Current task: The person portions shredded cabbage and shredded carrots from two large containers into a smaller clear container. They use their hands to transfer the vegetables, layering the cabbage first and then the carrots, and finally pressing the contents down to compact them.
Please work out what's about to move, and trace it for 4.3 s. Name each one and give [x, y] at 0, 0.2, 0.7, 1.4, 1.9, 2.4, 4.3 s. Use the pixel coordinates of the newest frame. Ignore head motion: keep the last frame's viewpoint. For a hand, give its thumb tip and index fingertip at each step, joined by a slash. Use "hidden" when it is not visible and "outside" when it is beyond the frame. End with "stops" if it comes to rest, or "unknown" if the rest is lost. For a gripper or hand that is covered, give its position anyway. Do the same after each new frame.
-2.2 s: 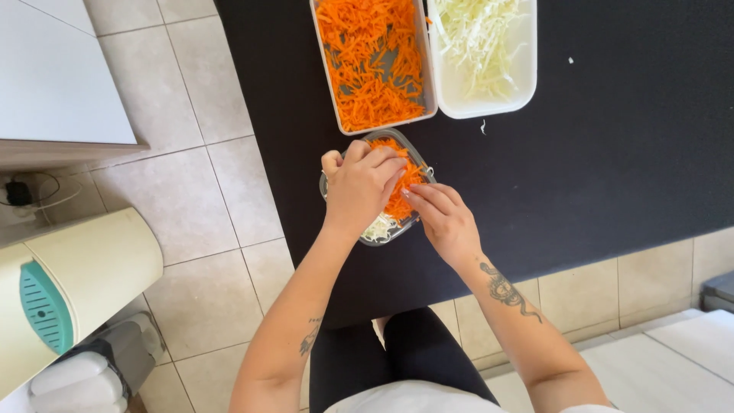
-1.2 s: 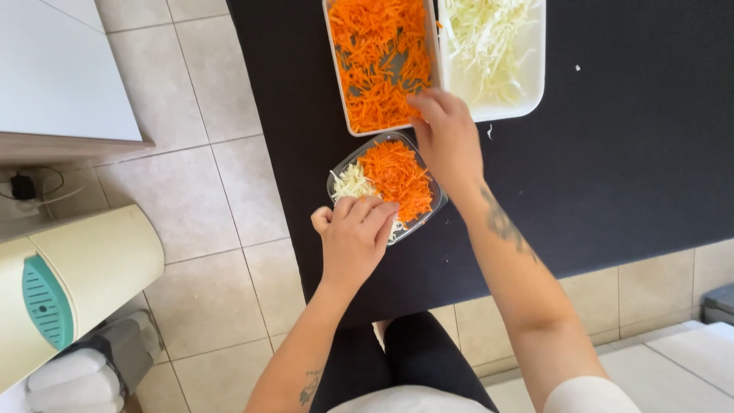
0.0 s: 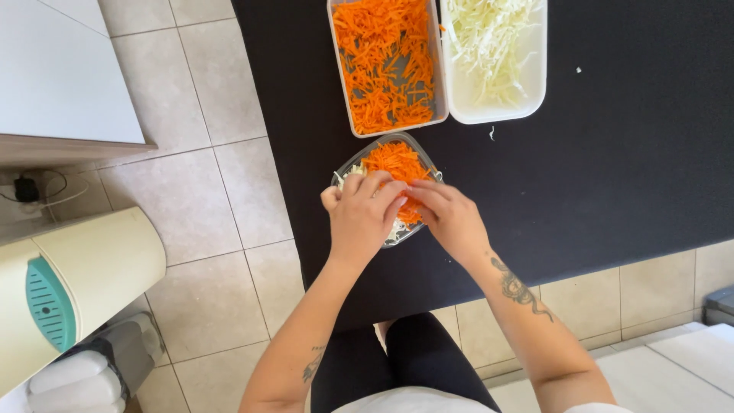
pinch of shredded carrots: hidden hidden [371, 106] [398, 170] [402, 176] [403, 187] hidden
left hand: [400, 198]/[401, 188] [393, 197]/[394, 188] [380, 204]/[384, 200] [376, 159]/[378, 145] [391, 177]/[400, 170] [388, 182]/[389, 178] unknown
right hand: [417, 206]/[409, 188] [424, 206]/[415, 197] [375, 119]/[364, 99] [405, 181]/[396, 164] [412, 189]/[401, 184] [422, 220]/[407, 214] [571, 387]/[585, 381]

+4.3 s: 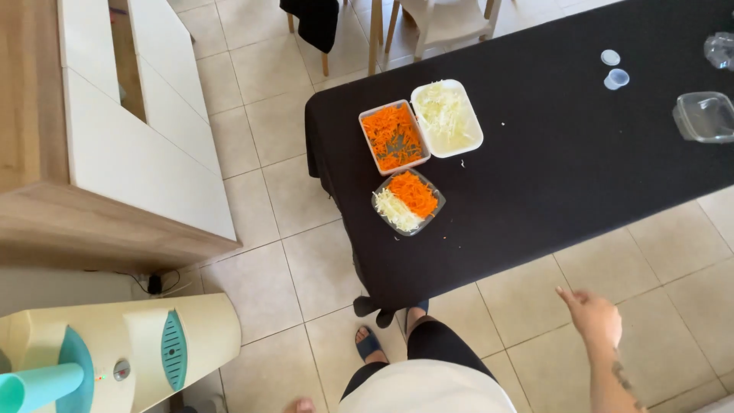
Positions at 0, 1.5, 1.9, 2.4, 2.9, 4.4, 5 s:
right hand: [555, 289]/[571, 291] [424, 187]/[423, 181] [412, 171]/[407, 151] [436, 155]/[437, 123] [412, 199]/[412, 194] [473, 194]/[472, 192] [433, 204]/[431, 199]

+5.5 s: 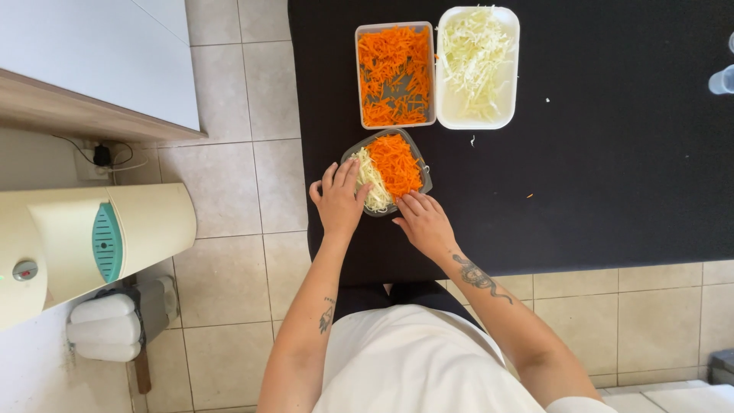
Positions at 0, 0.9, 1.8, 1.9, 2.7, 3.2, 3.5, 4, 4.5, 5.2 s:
left hand: [371, 183]/[356, 162] [387, 185]/[375, 154] [389, 170]/[393, 148] [384, 178]/[386, 164] [387, 188]/[397, 161] [382, 176]/[389, 150] [380, 173]/[386, 146] [384, 175]/[389, 147] [378, 180]/[388, 151] [390, 199]/[387, 196]
right hand: [395, 220]/[398, 200] [394, 197]/[396, 178] [411, 180]/[409, 167] [415, 180]/[411, 170] [395, 211]/[398, 182] [388, 201]/[393, 169] [390, 200]/[395, 168] [392, 192]/[395, 163] [390, 177]/[386, 155] [410, 199]/[413, 194]

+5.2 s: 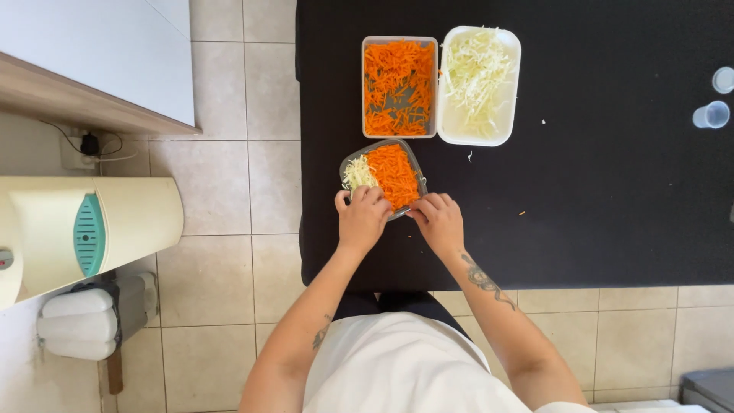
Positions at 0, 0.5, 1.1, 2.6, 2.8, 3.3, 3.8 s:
left hand: [388, 209]/[386, 206] [394, 212]/[395, 202] [366, 206]/[368, 199] [360, 194]/[360, 184] [361, 191]/[360, 184] [357, 191]/[355, 182] [307, 210]/[305, 212]
right hand: [408, 210]/[411, 206] [413, 205]/[410, 201] [426, 206]/[409, 181] [363, 226]/[362, 201] [363, 224]/[363, 199] [367, 223]/[366, 203] [426, 184]/[417, 170]

